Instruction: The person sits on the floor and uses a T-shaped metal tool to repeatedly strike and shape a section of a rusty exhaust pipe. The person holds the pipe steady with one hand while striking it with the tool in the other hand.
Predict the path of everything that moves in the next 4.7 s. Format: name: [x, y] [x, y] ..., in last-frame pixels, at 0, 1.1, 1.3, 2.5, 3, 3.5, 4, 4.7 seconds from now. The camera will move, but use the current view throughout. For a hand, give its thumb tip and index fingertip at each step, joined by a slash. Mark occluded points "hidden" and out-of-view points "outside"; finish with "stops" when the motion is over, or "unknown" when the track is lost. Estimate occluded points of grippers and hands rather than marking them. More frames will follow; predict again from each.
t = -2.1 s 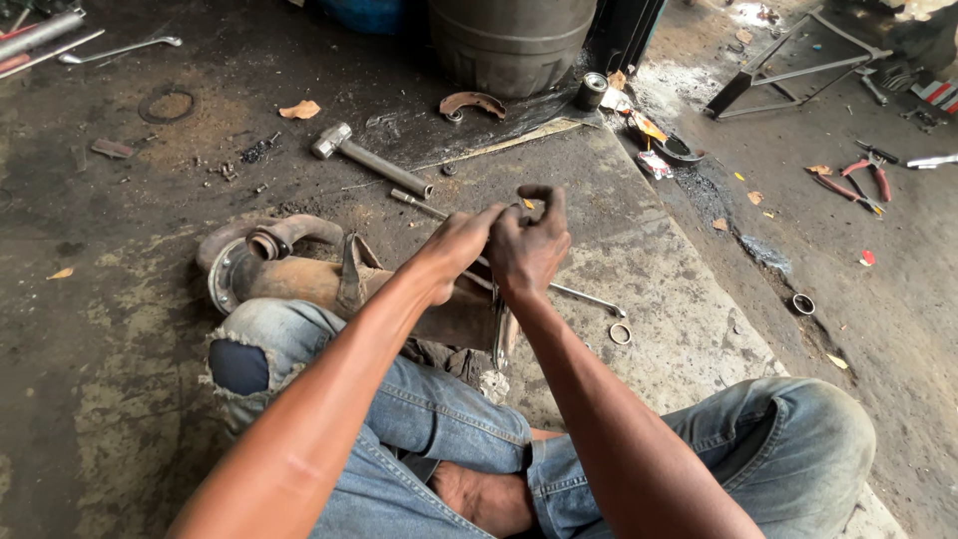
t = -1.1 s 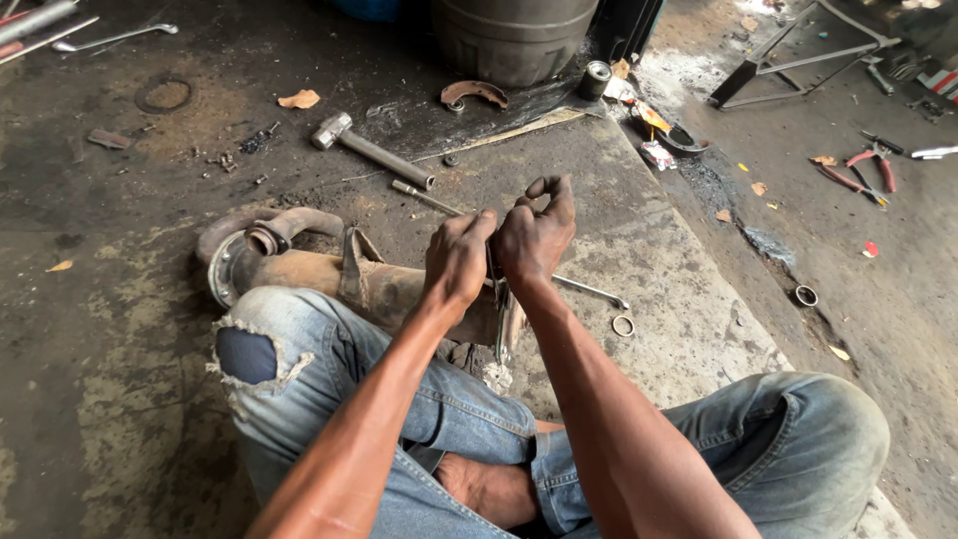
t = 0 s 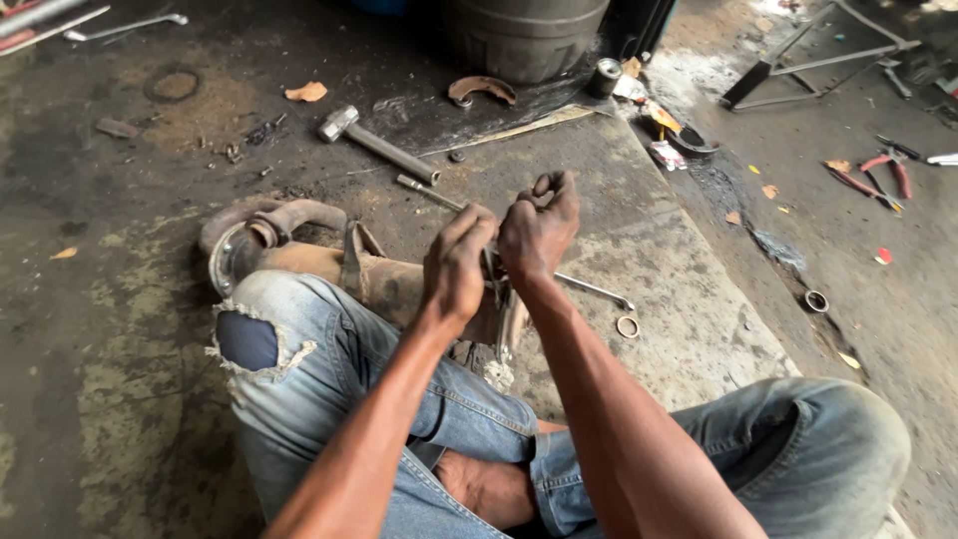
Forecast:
rusty exhaust pipe: [367, 284] [397, 273] [397, 273] [402, 253] [395, 232] [395, 206] [391, 195] [394, 190]
T-handle socket wrench: [443, 201] [443, 201] [443, 201] [483, 208] [504, 185] [642, 194] [679, 237] [638, 248]
small open-end spanner: [488, 264] [530, 175] [538, 169] hidden [656, 173] stops
small open-end spanner: [507, 317] [526, 239] [530, 230] [696, 235] stops
left hand: [480, 225]/[491, 243] [526, 211]/[518, 216] [532, 204]/[524, 213] [456, 336]/[492, 261] [451, 288]/[486, 227] [480, 237]/[471, 166] [483, 220]/[471, 154] [479, 203]/[460, 128]
right hand: [532, 205]/[541, 198] [555, 207]/[534, 231] [511, 252]/[514, 257] [526, 241]/[531, 226] [544, 194]/[542, 181] [678, 181]/[685, 174] [644, 182]/[657, 166] [630, 249]/[617, 254]

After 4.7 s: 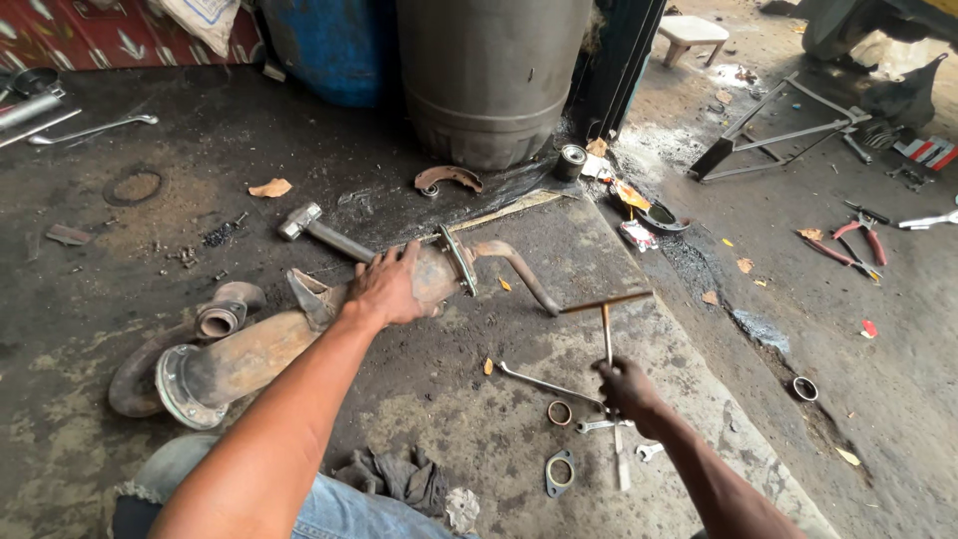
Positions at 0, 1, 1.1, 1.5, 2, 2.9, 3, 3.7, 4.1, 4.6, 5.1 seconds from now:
T-handle socket wrench: [611, 367] [565, 305] [561, 300] [609, 286] [555, 303] [546, 328] [591, 300] [570, 310] [623, 291] [536, 312] [558, 304]
left hand: [432, 319]/[411, 237] [417, 316]/[405, 240] [416, 318]/[407, 240] [422, 316]/[407, 240] [415, 315]/[406, 237] [421, 317]/[405, 240] [420, 317]/[406, 239] [422, 317]/[405, 242] [409, 316]/[405, 239] [419, 316]/[405, 239] [420, 316]/[407, 239]
right hand: [607, 357]/[594, 359] [590, 309]/[591, 289] [576, 304]/[580, 292] [590, 282]/[583, 287] [565, 302]/[558, 298] [548, 325]/[544, 314] [574, 311]/[568, 305] [568, 322]/[569, 308] [597, 309]/[585, 297] [548, 314]/[534, 306] [560, 300]/[551, 287]

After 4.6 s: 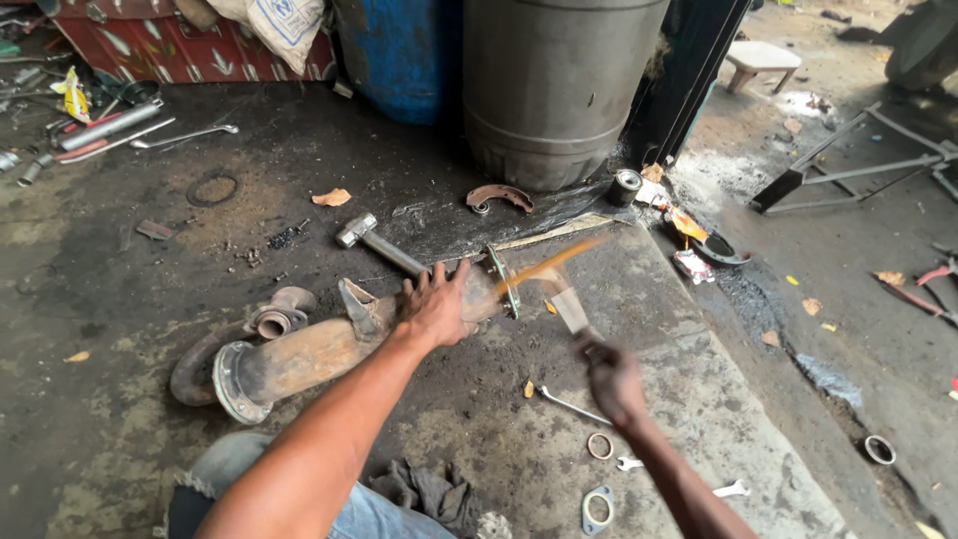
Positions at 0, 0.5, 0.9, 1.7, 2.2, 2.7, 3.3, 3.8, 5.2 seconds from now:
T-handle socket wrench: [588, 341] [612, 335] [597, 338] [617, 337] [635, 325] [598, 344] [624, 362] [484, 399] [498, 386]
left hand: [469, 337]/[460, 259] [470, 336]/[462, 258] [469, 337]/[461, 259] [468, 340]/[457, 261] [469, 342]/[456, 261] [470, 340]/[458, 262] [422, 335]/[443, 269] [340, 297]/[316, 293] [360, 309]/[316, 311]
right hand: [603, 345]/[588, 336] [616, 331]/[606, 317] [612, 335]/[606, 334] [619, 346]/[610, 331] [615, 335]/[605, 334] [609, 345]/[610, 328] [621, 364]/[609, 352] [481, 406]/[476, 416] [486, 399]/[483, 403]

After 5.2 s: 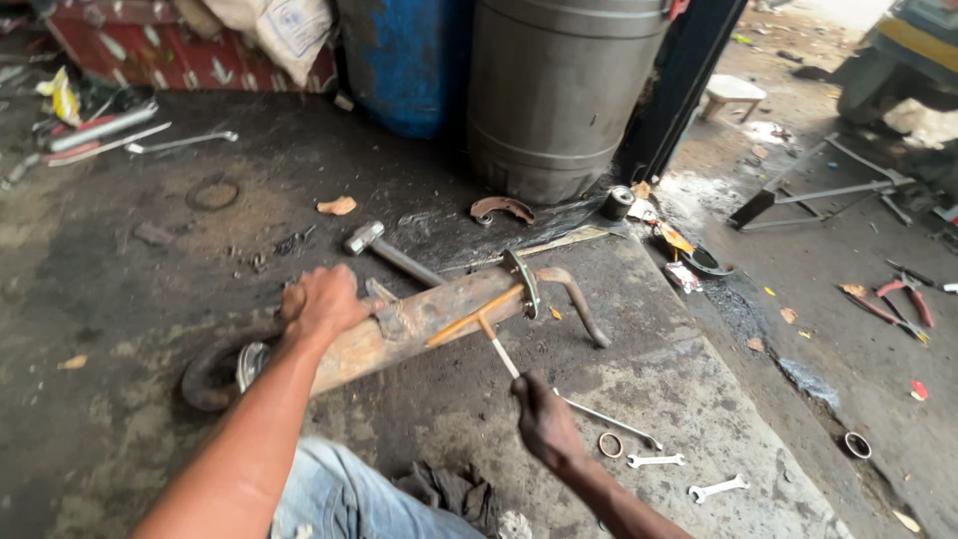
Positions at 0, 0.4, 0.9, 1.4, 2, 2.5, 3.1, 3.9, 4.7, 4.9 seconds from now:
rusty exhaust pipe: [389, 329] [396, 327] [384, 335] [387, 311] [391, 314] [393, 313] [390, 312] [387, 304] [388, 307] [384, 312]
T-handle socket wrench: [519, 380] [539, 410] [633, 384] [635, 390] [656, 400] [653, 389] [655, 382] [640, 387] [630, 398] [616, 397]
left hand: [386, 309]/[342, 312] [392, 301]/[368, 285] [429, 348]/[435, 280] [445, 360]/[453, 307] [451, 356]/[449, 312] [447, 356]/[447, 317] stops
right hand: [509, 393]/[505, 398] [551, 414]/[543, 397] [632, 389]/[621, 375] [636, 390]/[621, 375] [644, 397]/[632, 388] [646, 399]/[636, 391] [644, 385]/[635, 384] [628, 401]/[629, 388] [623, 401]/[616, 389] [617, 403]/[612, 390]

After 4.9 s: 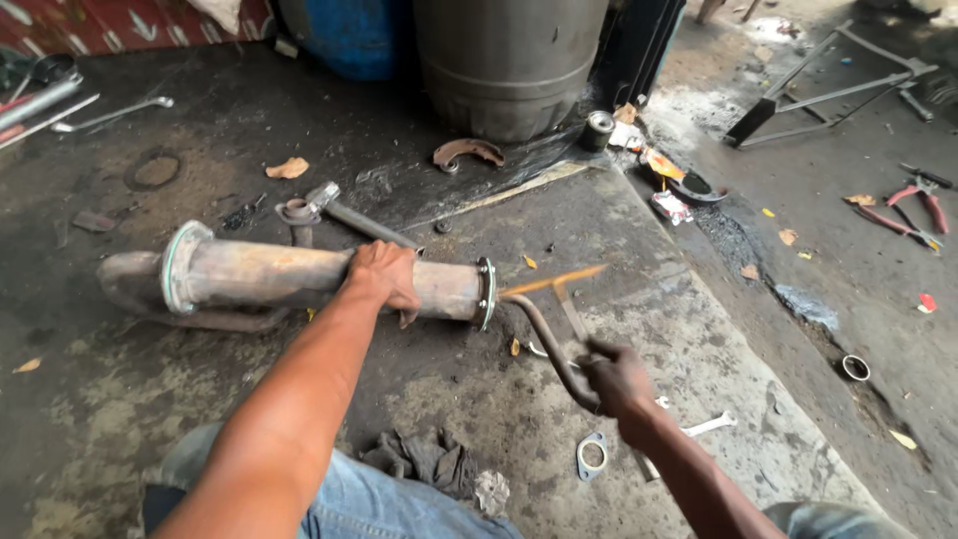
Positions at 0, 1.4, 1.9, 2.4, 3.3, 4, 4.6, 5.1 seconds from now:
T-handle socket wrench: [591, 352] [517, 272] [475, 278] [463, 286] [464, 273] [450, 276] [469, 271] [495, 264]
left hand: [404, 316]/[399, 279] [309, 334]/[289, 259] [314, 326]/[296, 252] [319, 326]/[298, 253] [322, 325]/[304, 252] stops
right hand: [591, 359]/[588, 344] [535, 287]/[525, 269] [495, 296]/[479, 280] [501, 292]/[486, 280] [513, 305]/[478, 266] [516, 311]/[472, 269] [513, 301]/[482, 266] [522, 278]/[497, 250]

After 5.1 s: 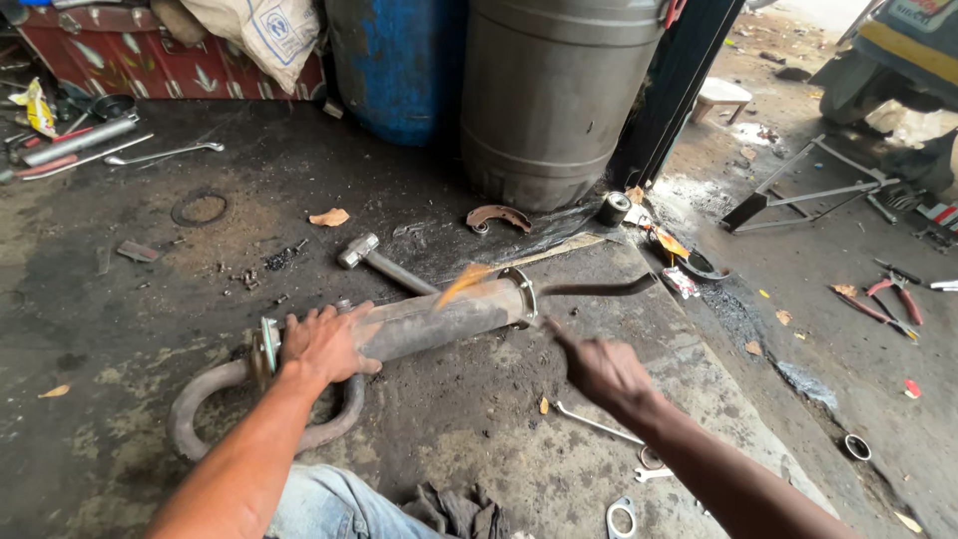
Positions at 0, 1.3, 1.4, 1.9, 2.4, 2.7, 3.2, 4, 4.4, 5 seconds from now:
T-handle socket wrench: [545, 323] [567, 354] [540, 359] [548, 379] [544, 356] [545, 353] [623, 335] [574, 328] [637, 354] [549, 335]
right hand: [571, 338]/[546, 311] [589, 394]/[563, 359] [585, 400]/[548, 363] [609, 421]/[565, 380] [596, 386]/[551, 357] [599, 386]/[557, 352] [621, 369]/[625, 360] [597, 361]/[557, 326] [661, 392]/[627, 352] [616, 359]/[573, 323]

